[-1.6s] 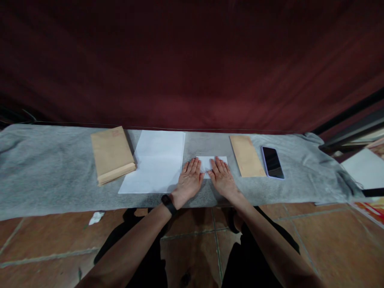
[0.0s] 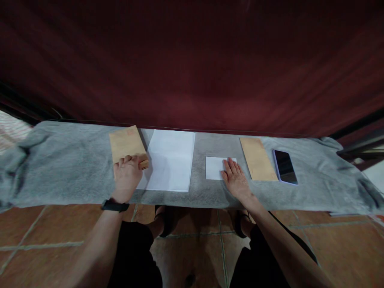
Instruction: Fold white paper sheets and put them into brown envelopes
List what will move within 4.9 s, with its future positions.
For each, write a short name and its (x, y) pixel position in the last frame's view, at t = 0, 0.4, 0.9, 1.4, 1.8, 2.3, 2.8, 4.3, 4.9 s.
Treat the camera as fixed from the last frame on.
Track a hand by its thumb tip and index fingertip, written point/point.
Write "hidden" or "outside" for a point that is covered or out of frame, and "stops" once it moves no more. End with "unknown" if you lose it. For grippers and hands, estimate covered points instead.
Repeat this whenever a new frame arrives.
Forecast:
brown envelope: (127, 146) (186, 157) (195, 163) (194, 169) (190, 172) (185, 170) (188, 171) (195, 173) (191, 165)
left hand: (139, 162)/(139, 161) (205, 176)/(208, 176) (216, 181)/(220, 179) (206, 194)/(211, 164) (203, 200)/(213, 169) (202, 194)/(210, 162) (205, 195)/(213, 164) (205, 189)/(217, 164) (196, 179)/(200, 152)
right hand: (223, 173)/(225, 162) (223, 172)/(224, 161) (220, 169)/(212, 171) (219, 174)/(214, 171) (216, 176)/(211, 171) (214, 177)/(211, 165) (212, 178)/(210, 170) (213, 176)/(213, 168) (222, 165)/(219, 166)

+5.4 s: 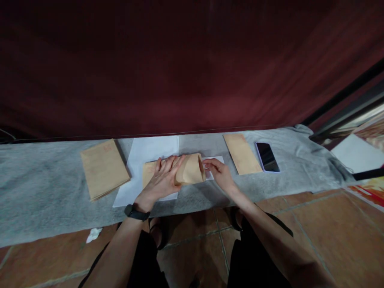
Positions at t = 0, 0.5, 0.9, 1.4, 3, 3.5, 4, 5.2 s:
folded white paper: (211, 165) (211, 165) (211, 165) (211, 165) (211, 165) (211, 165) (211, 165) (219, 156)
brown envelope: (176, 171) (183, 176) (183, 174) (184, 174) (199, 188) (197, 185) (187, 179) (168, 171)
left hand: (180, 184)/(184, 158) (186, 191)/(194, 165) (188, 188)/(192, 161) (190, 188)/(197, 163) (192, 198)/(204, 175) (188, 196)/(197, 169) (189, 191)/(197, 166) (171, 186)/(170, 156)
right hand: (208, 166)/(201, 163) (210, 166)/(206, 162) (211, 166)/(207, 166) (205, 178)/(201, 172) unknown

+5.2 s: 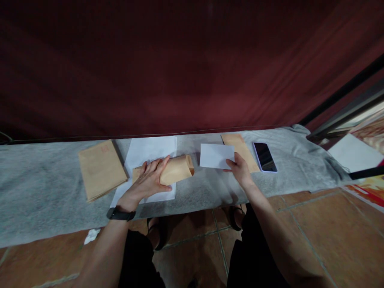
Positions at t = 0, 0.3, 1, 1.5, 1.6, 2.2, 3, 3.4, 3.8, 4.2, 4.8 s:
folded white paper: (217, 156) (208, 162) (207, 165) (210, 164) (210, 164) hidden hidden hidden hidden hidden hidden
brown envelope: (166, 171) (165, 170) (174, 171) (183, 172) (183, 172) (183, 172) (186, 168) (193, 154) (186, 156) stops
left hand: (170, 187)/(168, 157) (171, 185)/(168, 155) (180, 185)/(179, 155) (188, 188)/(188, 157) (188, 188)/(189, 157) (188, 187)/(189, 157) (190, 186)/(190, 158) (180, 161)/(169, 154) (193, 168)/(191, 164) (192, 169)/(191, 165) (198, 173)/(197, 168)
right hand: (225, 160)/(226, 157) (218, 165)/(218, 163) (214, 164)/(213, 169) (206, 170)/(204, 174) (206, 170)/(203, 174) (205, 172)/(203, 175) (207, 171)/(207, 171) (212, 165)/(213, 164) (208, 167)/(206, 166) stops

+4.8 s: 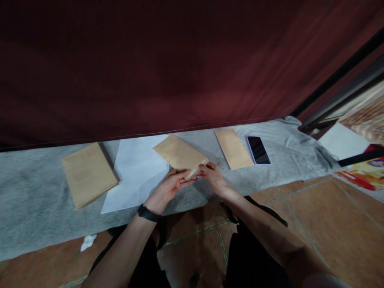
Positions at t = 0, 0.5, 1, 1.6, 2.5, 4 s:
brown envelope: (180, 154) (187, 152) (192, 158) (193, 158) (193, 159) (191, 163)
left hand: (191, 172)/(190, 167) (190, 177)/(186, 170) (191, 183)/(183, 178) (197, 166)/(199, 157) (203, 170)/(205, 159) (205, 211)/(204, 189)
right hand: (199, 165)/(198, 165) (206, 164)/(206, 163) (197, 175)/(194, 162) (197, 177)/(194, 164) (208, 169)/(204, 169) (181, 160)/(179, 149)

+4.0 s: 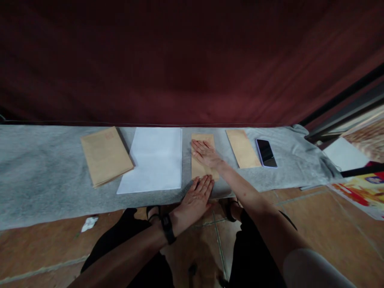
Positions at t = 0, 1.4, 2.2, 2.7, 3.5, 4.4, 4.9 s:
left hand: (214, 202)/(215, 183) (213, 204)/(216, 184) (203, 174)/(207, 163) (212, 155)/(213, 146) (215, 167)/(217, 157) (216, 188)/(215, 172) (214, 193)/(213, 174)
right hand: (194, 153)/(192, 143) (205, 167)/(200, 156) (209, 187)/(203, 174) (211, 179)/(206, 180) (214, 179)/(209, 181) (216, 174)/(211, 164) (214, 179)/(209, 166)

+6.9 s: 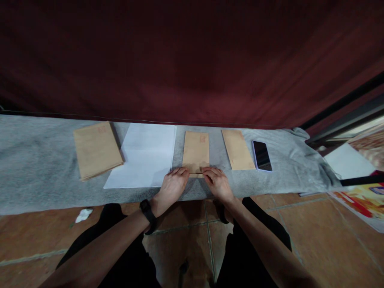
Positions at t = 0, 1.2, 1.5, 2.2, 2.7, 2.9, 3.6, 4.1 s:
left hand: (188, 176)/(189, 175) (194, 192)/(189, 173) (189, 186)/(186, 172) (184, 173)/(184, 160) (195, 177)/(199, 164) (203, 183)/(201, 166) (206, 193)/(205, 174) (206, 195)/(204, 174)
right hand: (204, 176)/(201, 176) (203, 190)/(199, 176) (206, 188)/(203, 175) (196, 182)/(195, 170) (200, 173)/(198, 160) (202, 168)/(199, 157) (197, 146)/(198, 137) (186, 154)/(184, 145)

